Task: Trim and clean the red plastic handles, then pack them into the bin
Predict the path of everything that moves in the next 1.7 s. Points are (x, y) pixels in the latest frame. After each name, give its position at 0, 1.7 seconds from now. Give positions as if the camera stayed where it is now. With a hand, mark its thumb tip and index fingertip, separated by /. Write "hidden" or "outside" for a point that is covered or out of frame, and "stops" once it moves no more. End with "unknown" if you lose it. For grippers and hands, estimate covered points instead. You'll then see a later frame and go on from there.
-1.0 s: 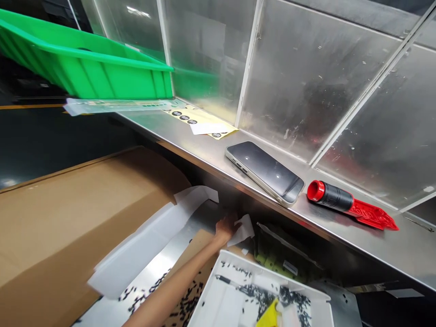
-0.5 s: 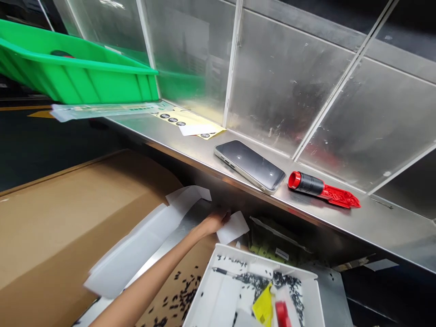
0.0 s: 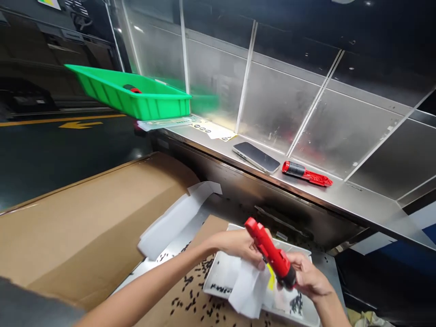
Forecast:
red plastic handle with black grip: (271, 253) outside
small white wiping cloth: (247, 287) (292, 294)
left hand: (263, 273)/(267, 253) outside/(297, 301)
right hand: (302, 284)/(273, 269) outside

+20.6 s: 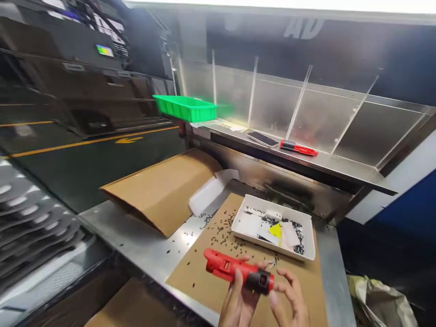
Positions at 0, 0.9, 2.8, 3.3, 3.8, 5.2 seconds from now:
red plastic handle with black grip: (238, 272) (261, 275) hidden hidden (266, 259) (264, 266)
left hand: (235, 271)/(245, 262) (265, 270)/(270, 263) unknown

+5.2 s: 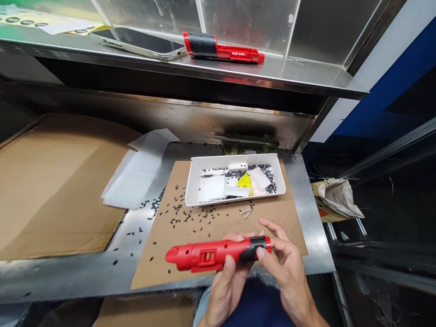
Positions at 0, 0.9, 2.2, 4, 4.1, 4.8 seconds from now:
red plastic handle with black grip: (219, 253) (218, 258) (172, 247) (238, 241) stops
left hand: (225, 256)/(235, 240) (232, 263)/(241, 248) (214, 232)/(210, 219) (232, 231)/(248, 242) (232, 231)/(249, 242) (234, 231)/(248, 237)
right hand: (256, 249)/(247, 241) (259, 251)/(253, 246) (284, 236)/(270, 231) unknown

